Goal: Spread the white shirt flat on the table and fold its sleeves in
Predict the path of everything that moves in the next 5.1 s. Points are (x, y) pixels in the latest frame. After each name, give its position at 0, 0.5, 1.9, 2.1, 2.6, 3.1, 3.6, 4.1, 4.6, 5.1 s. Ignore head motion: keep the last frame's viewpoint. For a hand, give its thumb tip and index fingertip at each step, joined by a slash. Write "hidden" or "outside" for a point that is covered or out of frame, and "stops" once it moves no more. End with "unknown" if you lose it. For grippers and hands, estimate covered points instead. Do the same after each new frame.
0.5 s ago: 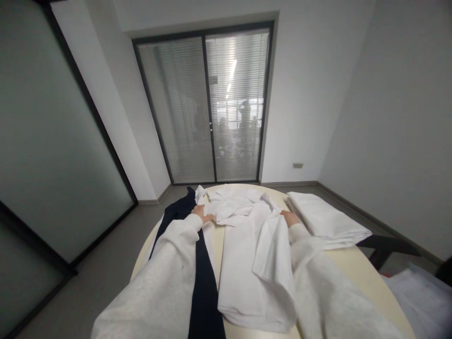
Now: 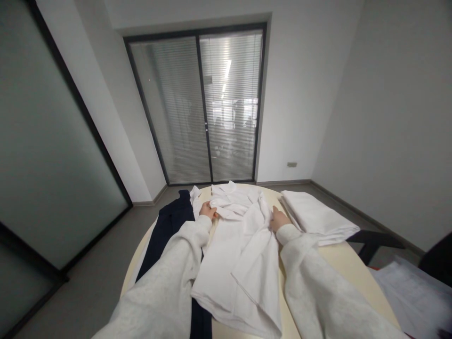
white long-sleeved collared shirt: (239, 247) (238, 250) (240, 249) (241, 250) (243, 253) (235, 251) (234, 256) (233, 253) (230, 247) (229, 244)
left hand: (217, 207)/(211, 201) (198, 207)/(191, 201) (202, 232)/(205, 219) (203, 238)/(207, 226) (204, 227)/(206, 222) (206, 226)/(205, 216) (205, 205)/(202, 198) (214, 222)/(214, 215) (195, 202)/(194, 203) (198, 207)/(197, 198)
right hand: (272, 221)/(272, 211) (257, 222)/(257, 212) (273, 235)/(266, 230) (270, 246)/(277, 252) (284, 235)/(292, 235) (235, 229)/(236, 215) (247, 250)/(242, 235) (240, 225)/(239, 224) (238, 230)/(233, 222) (237, 230)/(232, 222)

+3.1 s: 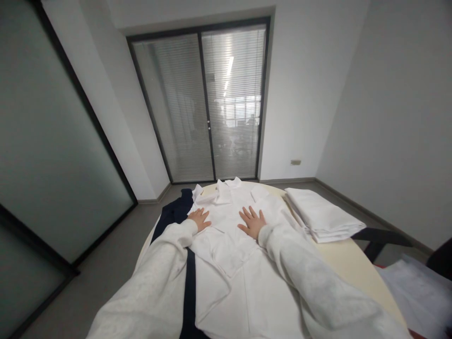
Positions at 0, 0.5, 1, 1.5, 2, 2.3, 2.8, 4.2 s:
left hand: (210, 223)/(208, 213) (208, 202)/(205, 196) (217, 219)/(217, 212) (199, 199)/(198, 200) (202, 205)/(201, 196) (200, 206)/(202, 199) (220, 207)/(218, 204) (230, 212)/(231, 206)
right hand: (238, 226)/(239, 213) (250, 247)/(246, 232) (243, 222)/(243, 221) (241, 227)/(236, 219) (241, 227)/(236, 219) (241, 224)/(241, 213) (248, 210)/(246, 208) (241, 213)/(239, 206)

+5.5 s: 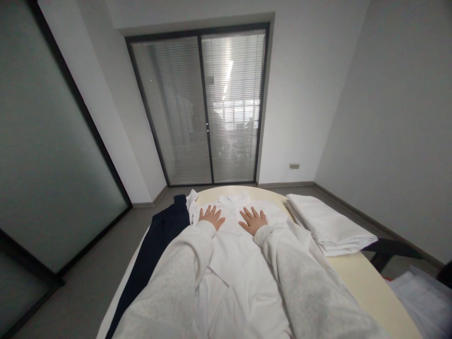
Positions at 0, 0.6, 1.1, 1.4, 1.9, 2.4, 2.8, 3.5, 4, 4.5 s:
left hand: (224, 219)/(220, 211) (222, 218)/(213, 209) (221, 218)/(212, 209) (221, 218)/(212, 209) (221, 217)/(213, 209) (225, 225)/(216, 215) (226, 228)/(218, 215) (216, 226)/(212, 217) (215, 224)/(210, 215) (203, 223)/(201, 215)
right hand: (239, 223)/(240, 212) (256, 215)/(262, 207) (273, 212)/(273, 210) (271, 214)/(269, 211) (259, 216)/(262, 206) (253, 214)/(257, 206) (245, 221)/(251, 213) (240, 222)/(246, 210) (239, 235)/(245, 220) (242, 235)/(245, 221)

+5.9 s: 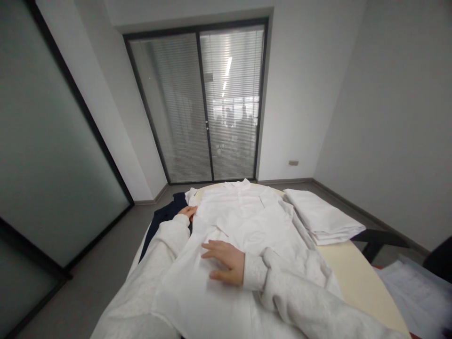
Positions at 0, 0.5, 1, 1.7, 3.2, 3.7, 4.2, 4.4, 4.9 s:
left hand: (199, 209)/(197, 209) (197, 213)/(195, 208) (193, 208)/(192, 200) (188, 211)/(186, 205) unknown
right hand: (211, 286)/(201, 264) (223, 317)/(200, 287) outside/(198, 317) (241, 255)/(237, 232) (221, 268)/(215, 246) (218, 296)/(204, 276) (223, 238)/(219, 234) (224, 237)/(220, 232) (226, 233)/(226, 233)

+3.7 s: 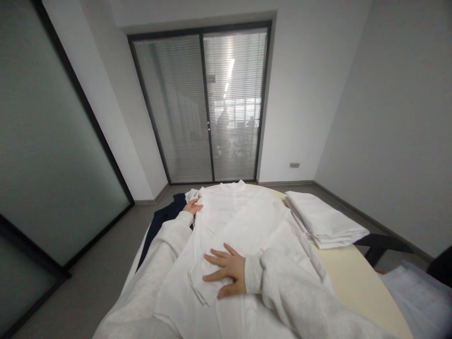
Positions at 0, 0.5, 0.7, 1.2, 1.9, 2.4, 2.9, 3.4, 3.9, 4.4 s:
left hand: (203, 205)/(200, 201) (226, 223)/(228, 215) (230, 218)/(232, 211) (234, 226)/(235, 226) (227, 239)/(220, 239) (224, 250)/(227, 252) (221, 258)/(228, 256) (230, 274)/(243, 272) (248, 281)/(247, 273) (226, 244)/(221, 246)
right hand: (219, 299)/(204, 279) (225, 240)/(220, 236) (226, 239)/(221, 233) (227, 235)/(227, 235) (229, 218)/(227, 210) (229, 219)/(228, 208) (228, 232)/(226, 215) stops

